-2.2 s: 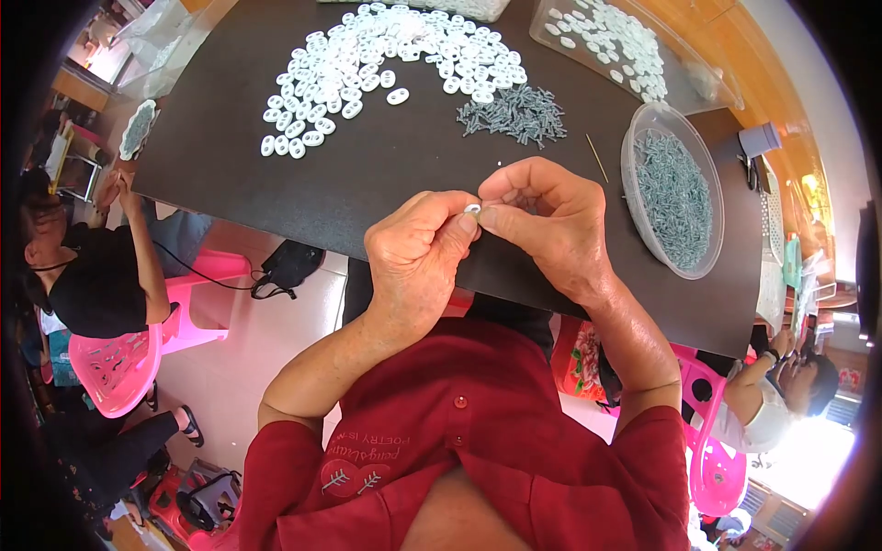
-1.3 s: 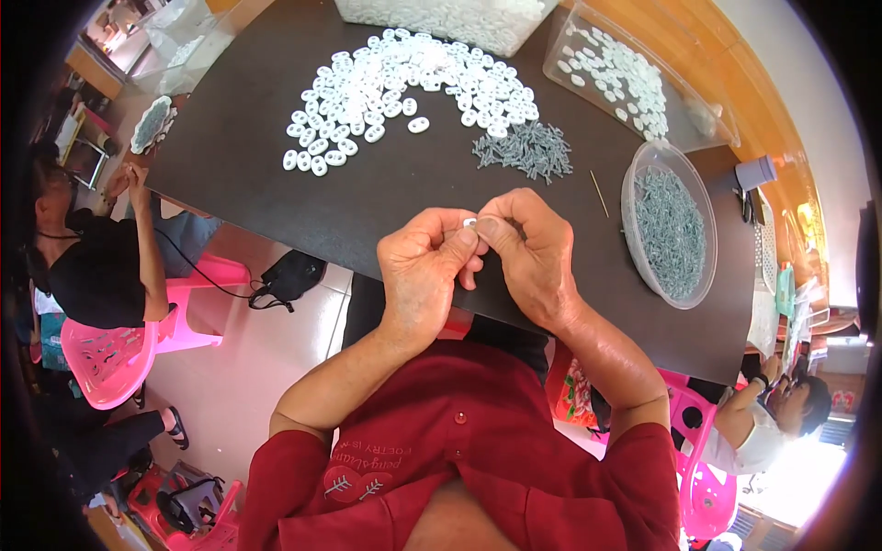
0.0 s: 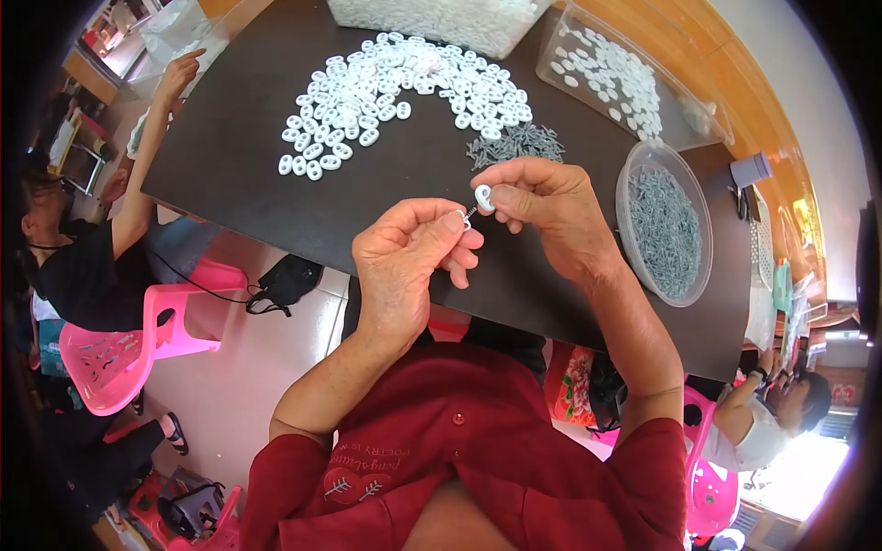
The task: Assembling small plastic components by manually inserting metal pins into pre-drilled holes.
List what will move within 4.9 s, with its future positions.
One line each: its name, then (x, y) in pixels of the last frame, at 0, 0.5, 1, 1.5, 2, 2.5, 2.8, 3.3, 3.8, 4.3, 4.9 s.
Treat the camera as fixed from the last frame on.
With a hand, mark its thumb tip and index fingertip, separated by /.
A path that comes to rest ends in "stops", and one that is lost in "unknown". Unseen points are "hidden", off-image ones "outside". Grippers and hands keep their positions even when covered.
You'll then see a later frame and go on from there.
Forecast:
white plastic cord-lock plunger: (462, 218) (468, 229) (470, 226) (477, 231) (472, 230) (481, 236) (476, 242) (476, 242) (482, 245) (483, 244) (480, 252)
white oval two-hole housing: (484, 198) (483, 212) (479, 216) (481, 219) (478, 217) (485, 223) (480, 226) (481, 227) (486, 232) (486, 231) (484, 239)
left hand: (452, 212)/(460, 209) (458, 221)/(464, 219) (463, 222)/(467, 216) (473, 228)/(469, 194) (465, 224)/(468, 197) (469, 231)/(471, 205) (469, 237)/(468, 206) (469, 237)/(469, 206) (472, 238)/(475, 212) (473, 240)/(478, 210) (465, 246)/(472, 219)
right hand: (493, 192)/(480, 184) (493, 209)/(482, 194) (490, 212)/(481, 200) (497, 218)/(484, 207) (482, 243)/(481, 209) (485, 245)/(488, 208) (489, 249)/(490, 215) (497, 240)/(490, 219) (486, 256)/(495, 225) (487, 255)/(495, 225) (478, 257)/(490, 227)

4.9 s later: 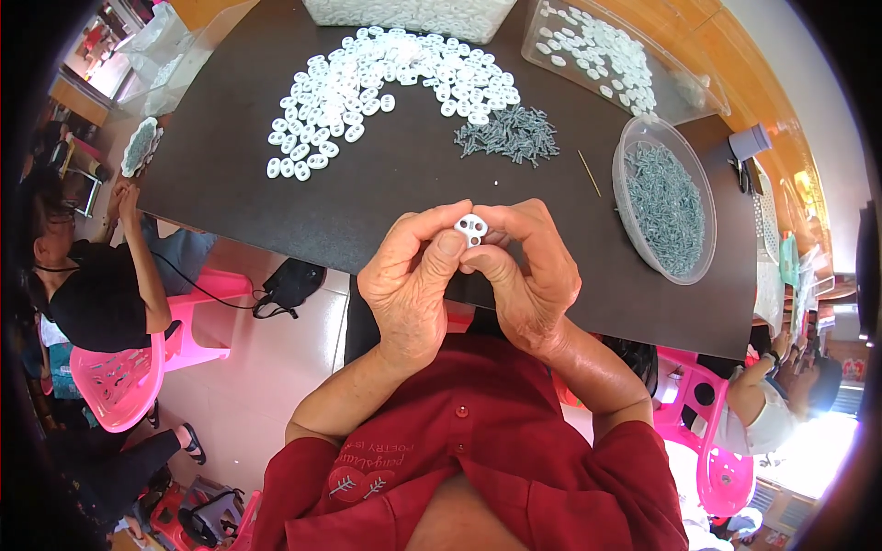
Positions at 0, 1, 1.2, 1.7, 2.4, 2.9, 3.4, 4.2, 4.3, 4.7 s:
white oval two-hole housing: (471, 226) (468, 233) (464, 240) (468, 239) (668, 17) hidden hidden hidden hidden hidden
left hand: (454, 235)/(460, 206) (450, 242)/(459, 219) (447, 249)/(454, 225) (450, 242)/(456, 223) (444, 143)/(472, 127) (415, 141)/(437, 128) (398, 141)/(412, 127) (394, 89)/(401, 87) (396, 90)/(403, 88) (413, 111)/(414, 113)
right hand: (470, 245)/(480, 213) (460, 246)/(478, 222) (458, 249)/(475, 225) (462, 243)/(477, 223) (668, 21)/(672, 12) (528, 135)/(521, 123) (481, 155)/(480, 151) (499, 171)/(497, 161) (495, 177)/(492, 166) (481, 181)/(483, 182)

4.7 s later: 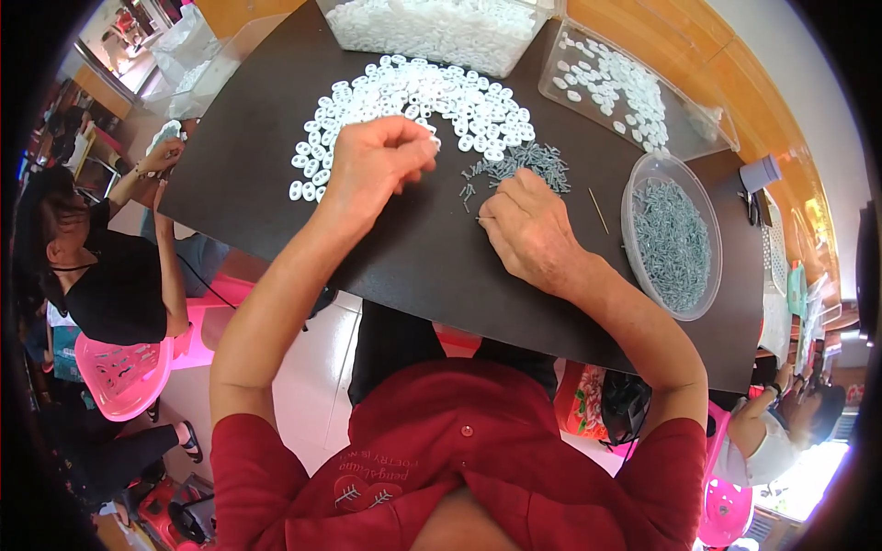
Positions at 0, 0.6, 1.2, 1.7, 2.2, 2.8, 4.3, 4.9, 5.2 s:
white plastic cord-lock plunger: (434, 142) (467, 241) (471, 252) (467, 249) (464, 254) (456, 251) (423, 234) (431, 235) (447, 244)
small grey metal spring: (480, 218) (481, 241) (480, 256) hidden hidden hidden (435, 230) (442, 231) (458, 237)
white oval two-hole housing: hidden hidden hidden hidden hidden hidden (408, 138) (465, 200) (485, 221)
left hand: (429, 145)/(430, 147) (467, 235)/(474, 231) (473, 253)/(475, 250) (470, 253)/(472, 246) (466, 255)/(468, 246) (455, 249)/(462, 242) (418, 234)/(426, 224) (426, 238)/(431, 221) (444, 246)/(451, 228)
right hand: (491, 216)/(493, 217) (495, 250)/(498, 230) (490, 263)/(492, 245) (483, 255)/(485, 238) (483, 258)/(482, 243) (480, 250)/(476, 244) (410, 143)/(417, 131) (471, 203)/(458, 186) (496, 220)/(478, 201)

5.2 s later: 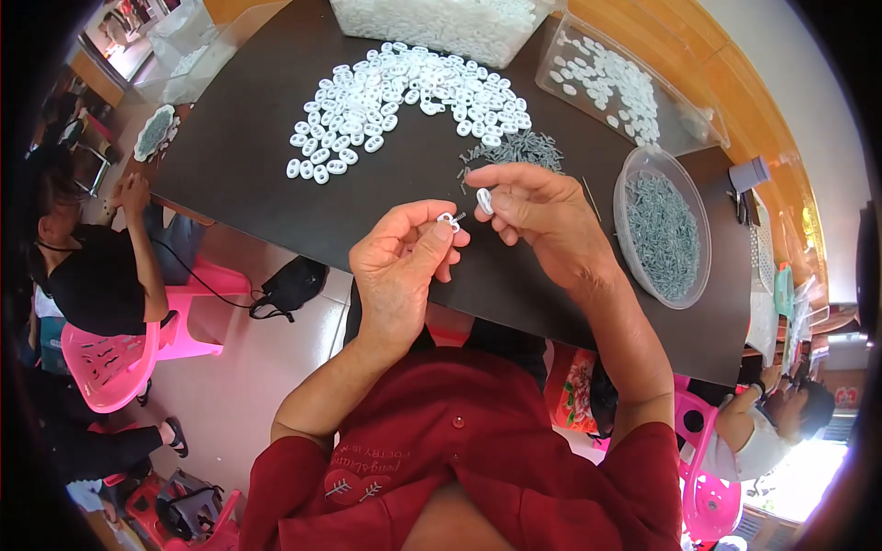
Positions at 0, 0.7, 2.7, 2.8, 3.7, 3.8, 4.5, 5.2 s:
white plastic cord-lock plunger: (448, 222) (454, 229) (465, 233) (465, 233) (478, 246) (478, 246) (472, 253) (472, 261)
white oval two-hole housing: (485, 201) (479, 214) (474, 224) (474, 224) (479, 233) (479, 233) (472, 241) (472, 249)
left hand: (445, 223)/(452, 207) (453, 230)/(456, 214) (465, 234)/(465, 202) (465, 235)/(465, 202) (466, 240)/(468, 214) (466, 240)/(469, 214) (455, 248)/(459, 227) (446, 257)/(461, 230)
right hand: (497, 200)/(479, 182) (488, 215)/(480, 195) (485, 239)/(476, 210) (484, 241)/(476, 210) (482, 260)/(487, 224) (482, 259)/(487, 224) (470, 263)/(483, 227) (461, 268)/(481, 236)

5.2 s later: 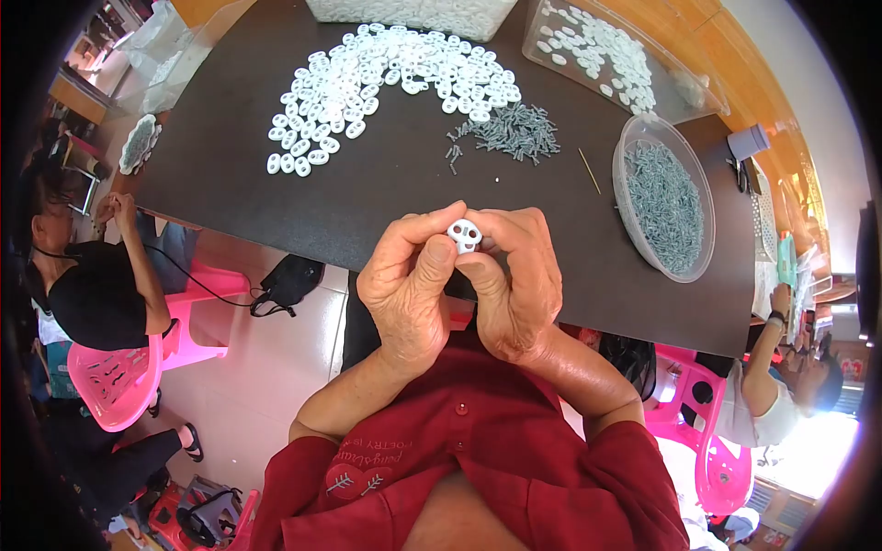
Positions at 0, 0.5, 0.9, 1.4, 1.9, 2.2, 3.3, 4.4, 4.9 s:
white plastic cord-lock plunger: (466, 245) (472, 265) (471, 269) (471, 258) hidden hidden hidden hidden hidden
white oval two-hole housing: (464, 233) (472, 253) (470, 258) (470, 252) (547, 179) (666, 13) hidden hidden hidden
white plastic cord-lock plunger: hidden hidden hidden hidden hidden hidden (408, 102) hidden (454, 201)
left hand: (437, 244)/(452, 213) (451, 267)/(458, 233) (455, 269)/(459, 237) (456, 258)/(460, 235) (441, 217)/(442, 184) (424, 162)/(433, 150) (390, 95)/(398, 92) (434, 125)/(437, 120) (454, 200)/(460, 188)
right hand: (454, 253)/(474, 219) (454, 266)/(480, 233) (450, 268)/(479, 237) (455, 257)/(478, 234) (565, 180)/(568, 161) (669, 14)/(670, 5) (466, 179)/(473, 179) (495, 182)/(490, 172) (488, 214)/(488, 184)

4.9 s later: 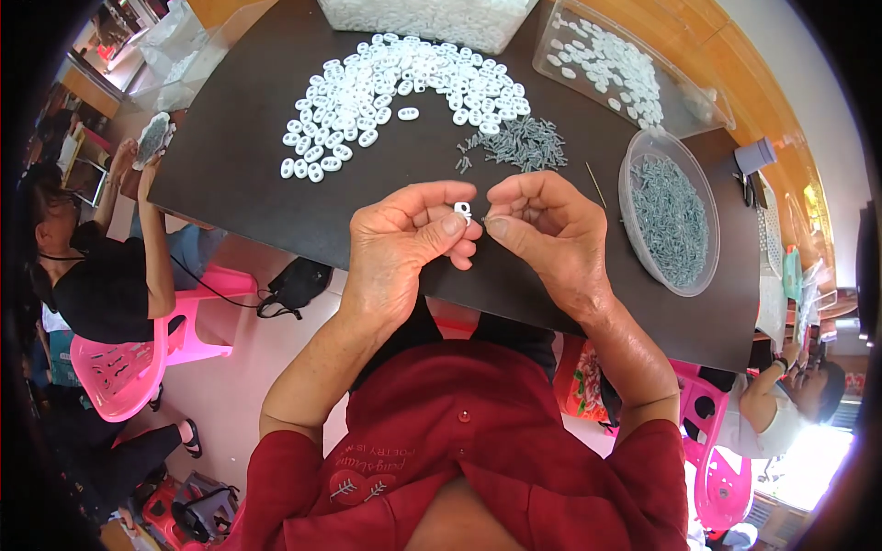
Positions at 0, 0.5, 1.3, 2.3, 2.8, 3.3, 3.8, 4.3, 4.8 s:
white plastic cord-lock plunger: (462, 212) (467, 227) (467, 239) (458, 227) (427, 211) (422, 210) (438, 213) (453, 223) (453, 226)
small grey metal spring: (482, 222) (479, 231) hidden hidden (440, 207) (435, 206) (450, 211) (467, 223) (466, 220)
white oval two-hole housing: (408, 113) (408, 113) (408, 113) (408, 113) (408, 113) (410, 125) (476, 197) (481, 213) (480, 210)
left hand: (462, 211)/(468, 200) (469, 226)/(475, 224) (472, 238)/(477, 237) (457, 225)/(465, 223) (423, 210)/(433, 203) (418, 208)/(429, 201) (431, 213)/(443, 203) (449, 228)/(455, 206) (448, 230)/(453, 203)
right hand: (494, 226)/(495, 197) (491, 236)/(492, 206) (484, 241)/(485, 219) (479, 222)/(476, 224) (461, 135)/(457, 124) (423, 125)/(420, 122) (481, 194)/(473, 182) (489, 211)/(477, 198) (492, 210)/(484, 196)

